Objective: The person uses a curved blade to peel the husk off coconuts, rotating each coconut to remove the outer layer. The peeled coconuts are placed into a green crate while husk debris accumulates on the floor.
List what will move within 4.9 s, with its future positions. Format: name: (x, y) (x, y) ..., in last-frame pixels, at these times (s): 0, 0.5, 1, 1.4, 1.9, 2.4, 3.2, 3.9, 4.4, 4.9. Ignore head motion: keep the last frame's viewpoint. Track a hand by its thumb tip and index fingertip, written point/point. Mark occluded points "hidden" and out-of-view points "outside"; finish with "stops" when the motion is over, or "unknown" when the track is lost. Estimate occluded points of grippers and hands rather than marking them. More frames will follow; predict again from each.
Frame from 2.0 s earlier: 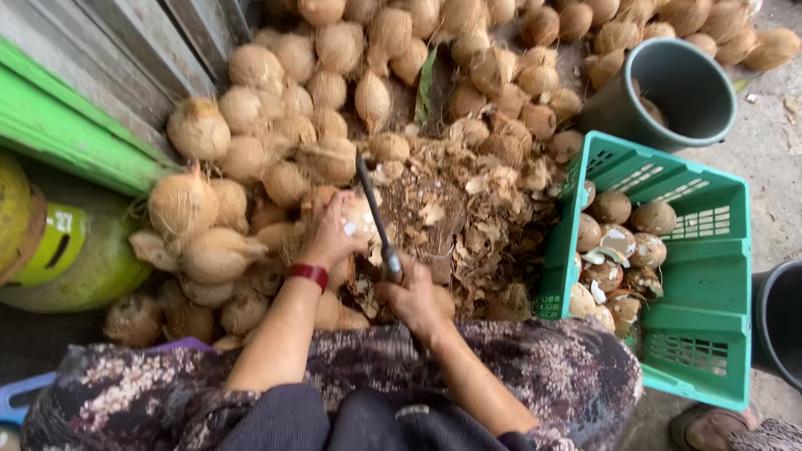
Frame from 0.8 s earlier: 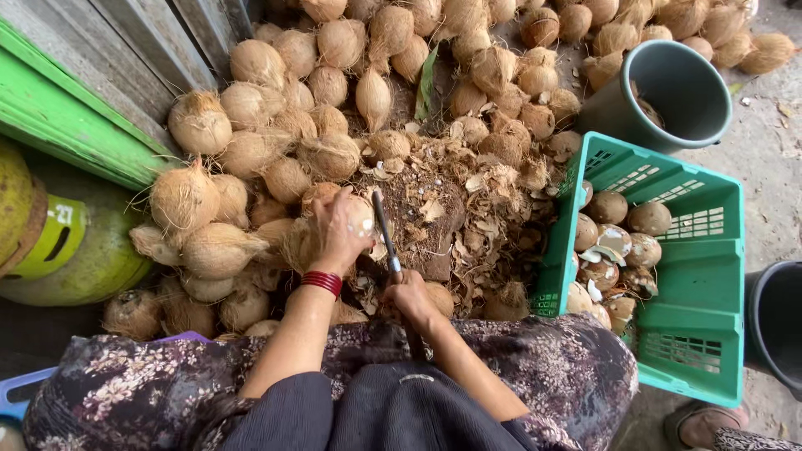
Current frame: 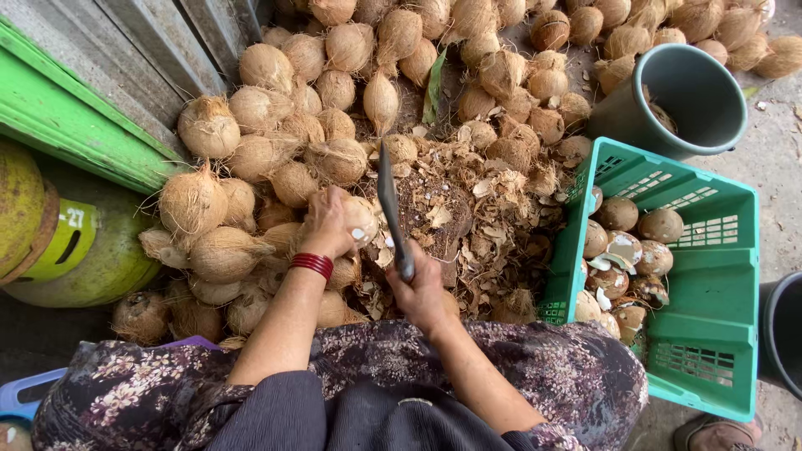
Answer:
left hand: (357, 249)/(343, 198) (374, 247)/(346, 196) (372, 254)/(365, 203) (373, 254)/(367, 199) (369, 245)/(362, 192) (369, 250)/(345, 195) (381, 238)/(346, 196) (375, 253)/(352, 196) (379, 248)/(350, 196) (373, 251)/(342, 195)
right hand: (401, 275)/(403, 278) (398, 277)/(407, 276) (394, 293)/(401, 287) (394, 293)/(399, 286) (394, 290)/(401, 287) (390, 293)/(393, 287) (384, 294)/(391, 295) (386, 295)/(387, 293) (386, 297)/(387, 288) (388, 290)/(389, 289)

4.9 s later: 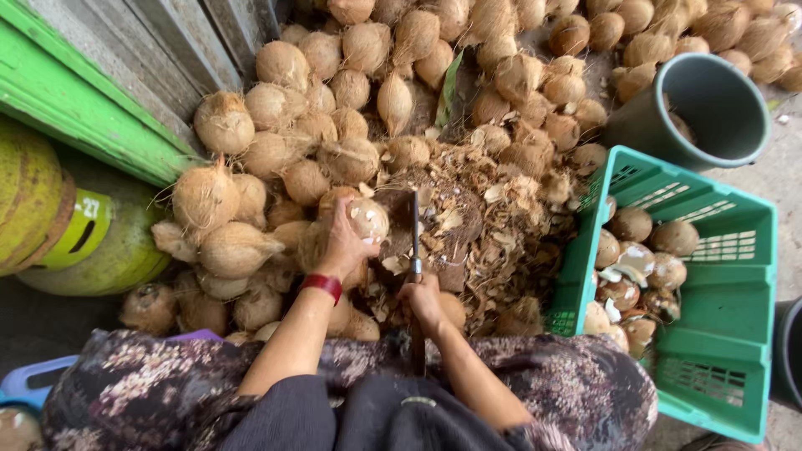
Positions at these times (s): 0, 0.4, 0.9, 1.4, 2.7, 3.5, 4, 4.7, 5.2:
wooden-handled cleaver: (416, 263) (396, 260) (401, 261) (412, 255) (406, 258) (404, 264) (426, 257) (406, 267) (405, 259)
left hand: (381, 248)/(353, 190) (378, 252)/(357, 196) (379, 247)/(354, 195) (384, 234)/(353, 189) (381, 241)/(362, 191) (385, 231)/(374, 199) (380, 253)/(370, 200) (385, 253)/(381, 199) (384, 224)/(345, 185)
right hand: (394, 288)/(396, 287) (387, 287)/(389, 285) (395, 285)/(396, 280) (403, 290)/(407, 287) (398, 291)/(402, 287) (398, 294)/(400, 289) (406, 277)/(415, 279) (399, 284)/(404, 282) (397, 292)/(400, 289)

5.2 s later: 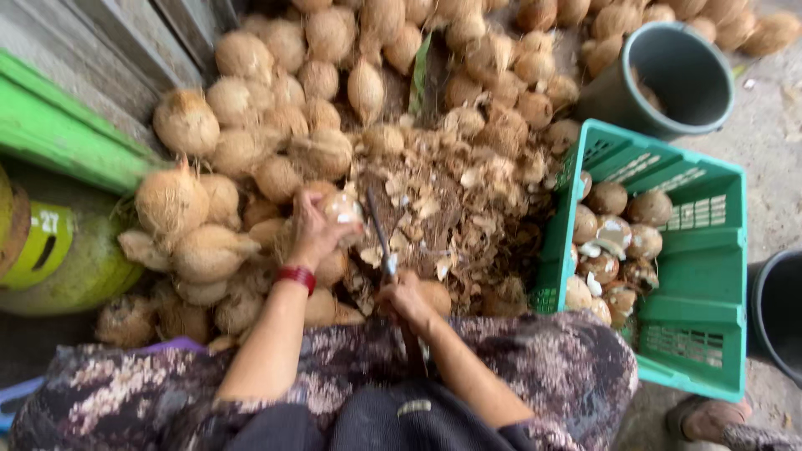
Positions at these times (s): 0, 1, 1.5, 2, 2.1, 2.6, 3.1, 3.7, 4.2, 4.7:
pale shelled coconut: (340, 213) (350, 223) (351, 224) (352, 222) (356, 231) (351, 229) (351, 228) (349, 230) (343, 219) (340, 218)
wooden-handled cleaver: (387, 261) (389, 251) (387, 252) (396, 260) (396, 262) (396, 254) (403, 246) (405, 260) (391, 251) (390, 248)
left hand: (362, 227)/(320, 192) (361, 242)/(351, 199) (353, 234)/(352, 198) (373, 249)/(345, 200) (368, 258)/(350, 202) (357, 249)/(357, 207) (356, 254)/(349, 206) (358, 247)/(348, 209) (351, 250)/(345, 198) (349, 257)/(345, 201)

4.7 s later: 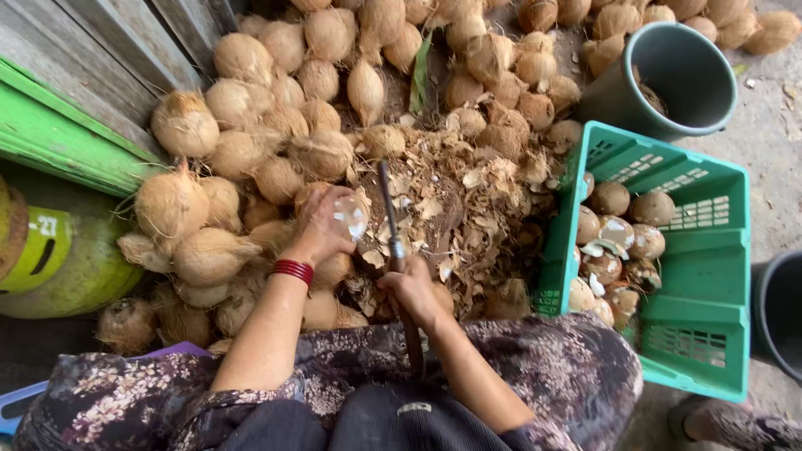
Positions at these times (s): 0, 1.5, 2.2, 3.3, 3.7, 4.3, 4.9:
pale shelled coconut: (345, 215) (352, 225) (356, 224) (363, 222) (348, 225) (352, 228) (357, 221)
wooden-handled cleaver: (395, 247) (395, 263) (395, 267) (408, 266) (408, 258) (392, 261) (397, 259)
left hand: (353, 255)/(350, 199) (360, 256)/(360, 202) (372, 254)/(345, 191) (374, 257)/(358, 192) (362, 254)/(339, 199) (364, 263)/(358, 207) (381, 245)/(362, 199)
right hand: (387, 282)/(391, 280) (381, 292)/(389, 288) (380, 303)/(388, 297) (397, 294)/(400, 291) (401, 292)/(404, 289) (387, 295)/(392, 288) (396, 292)/(398, 286)

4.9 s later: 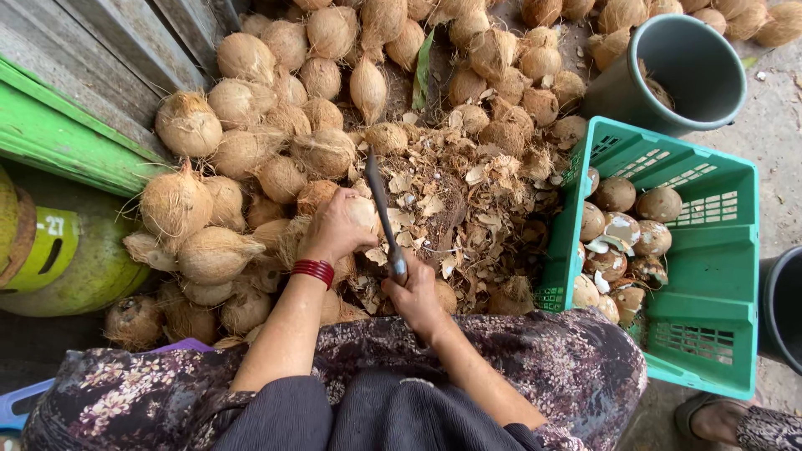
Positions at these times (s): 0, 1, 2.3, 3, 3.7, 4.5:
pale shelled coconut: (355, 218) (353, 228) (347, 235) (386, 239) (344, 230) (358, 230)
wooden-handled cleaver: (395, 256) (404, 258) (393, 241) (416, 249) (419, 260) (401, 262)
left hand: (378, 242)/(359, 196) (369, 256)/(353, 197) (307, 209)/(361, 209) (392, 240)/(379, 206) (372, 248)/(337, 198) (379, 255)/(350, 207)
right hand: (394, 288)/(396, 282) (408, 297)/(412, 281) (408, 266)/(413, 252) (418, 244)/(423, 227) (430, 279)/(430, 268) (401, 280)/(400, 271)

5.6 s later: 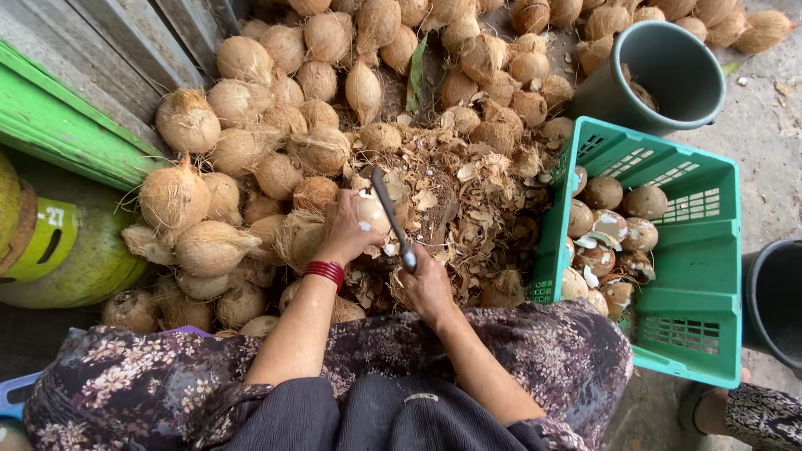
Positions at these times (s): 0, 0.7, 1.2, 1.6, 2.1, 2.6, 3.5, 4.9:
pale shelled coconut: (366, 215) (382, 207) (634, 222) (631, 209) stops
wooden-handled cleaver: (405, 248) (398, 203) (398, 203) (387, 211) (396, 247) (415, 234) (413, 261) (401, 253)
large fibrous tan coconut: (302, 239) (302, 239) (302, 239) (302, 239) (308, 243) (249, 177) (240, 197) (240, 197)
small reddish-brown coconut: (315, 195) (315, 195) (315, 195) (315, 195) (315, 195) (315, 195) (324, 199) (320, 228)
left hand: (381, 247)/(356, 197) (401, 231)/(367, 185) (259, 199)/(253, 191) (265, 215)/(251, 204) (342, 256)/(288, 223) (280, 212)/(251, 148) (317, 217)/(315, 173) (344, 234)/(311, 199)
right hand: (410, 274)/(405, 267) (413, 212)/(410, 203) (567, 195)/(551, 201) (428, 251)/(431, 224) (403, 280)/(404, 272) (408, 274)/(410, 273) (418, 292)/(420, 289) (399, 277)/(397, 270)

